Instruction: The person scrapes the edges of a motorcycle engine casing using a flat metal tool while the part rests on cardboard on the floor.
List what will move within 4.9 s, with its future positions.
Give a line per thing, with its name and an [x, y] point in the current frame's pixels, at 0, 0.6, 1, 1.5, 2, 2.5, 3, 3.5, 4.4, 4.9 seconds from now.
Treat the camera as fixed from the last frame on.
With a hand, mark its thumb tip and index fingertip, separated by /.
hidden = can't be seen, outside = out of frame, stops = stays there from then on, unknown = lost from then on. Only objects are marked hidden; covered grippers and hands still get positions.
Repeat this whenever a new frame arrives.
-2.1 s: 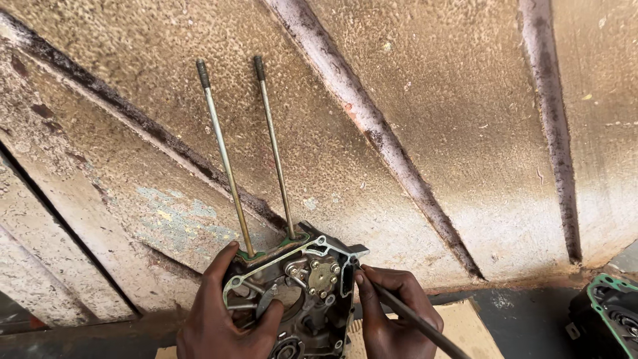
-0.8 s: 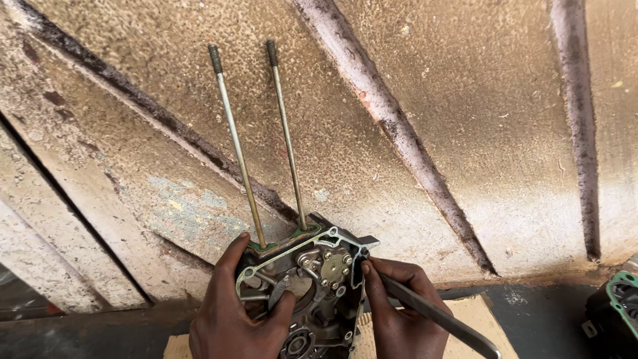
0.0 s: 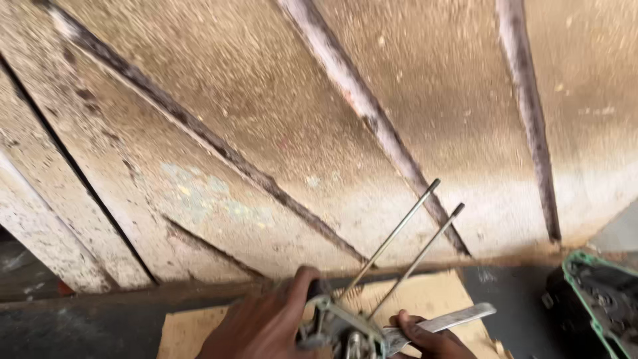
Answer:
grey engine casing half with two long studs: [339, 337] [311, 355] [302, 355] [297, 337] [293, 330] [294, 319] [291, 313] [283, 321] stops
flat metal scraper tool: [441, 323] [418, 335] [425, 312] [419, 319] [406, 315] [405, 314] [395, 314] [402, 321] [365, 322] [367, 322]
left hand: [315, 337]/[307, 268] [330, 324]/[334, 275] [311, 327]/[315, 281] outside/[308, 323] outside/[309, 317] outside/[309, 310] outside/[307, 304] outside/[300, 304] stops
right hand: [400, 297]/[390, 305] [400, 336]/[392, 344] [415, 310]/[402, 322] [398, 349]/[392, 342] [379, 338]/[375, 332] [376, 331]/[373, 323] [366, 334]/[368, 321] [369, 341]/[375, 331] [348, 350]/[349, 331] [345, 355]/[346, 340]

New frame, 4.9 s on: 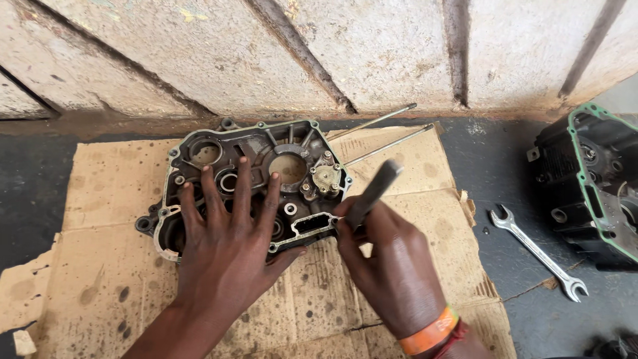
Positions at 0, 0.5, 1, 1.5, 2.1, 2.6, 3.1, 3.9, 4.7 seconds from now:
grey engine casing half with two long studs: [252, 191] [254, 190] [255, 189] [254, 198] [261, 189] [283, 214] [280, 205] [272, 181] [271, 181]
flat metal scraper tool: [369, 196] [402, 187] [401, 180] [377, 174] [388, 185] [405, 226] [386, 214] [377, 177] [433, 204]
left hand: [303, 253]/[276, 173] [305, 250]/[277, 172] [275, 255]/[242, 144] [190, 227]/[163, 211] [172, 205]/[175, 160] [193, 211]/[203, 158] [200, 217]/[191, 158] [202, 202]/[183, 194] [297, 258]/[273, 158]
right hand: [334, 235]/[336, 217] [364, 214]/[367, 198] [389, 179]/[372, 184] [344, 194]/[352, 201] [341, 217]/[364, 214] [359, 253]/[380, 231] [354, 232]/[367, 210] [349, 198]/[357, 184] [389, 220]/[400, 208]

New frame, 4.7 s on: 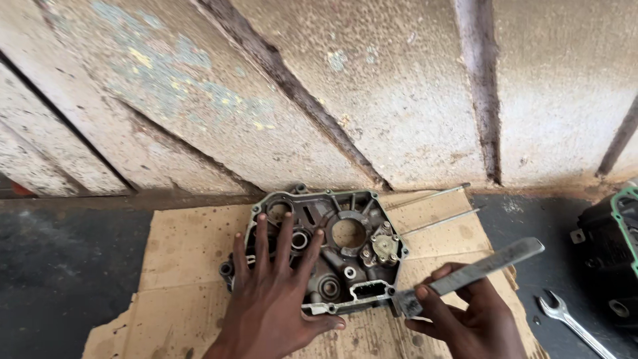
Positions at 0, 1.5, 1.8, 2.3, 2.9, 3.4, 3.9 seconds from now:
flat metal scraper tool: [469, 275] [429, 270] [427, 273] [433, 262] [433, 267] [443, 261] [447, 265]
right hand: [426, 290]/[436, 277] [398, 299]/[404, 278] [397, 299]/[403, 277] [396, 295]/[399, 275] [391, 293]/[397, 277] [394, 291]/[403, 279] [397, 287]/[403, 280]

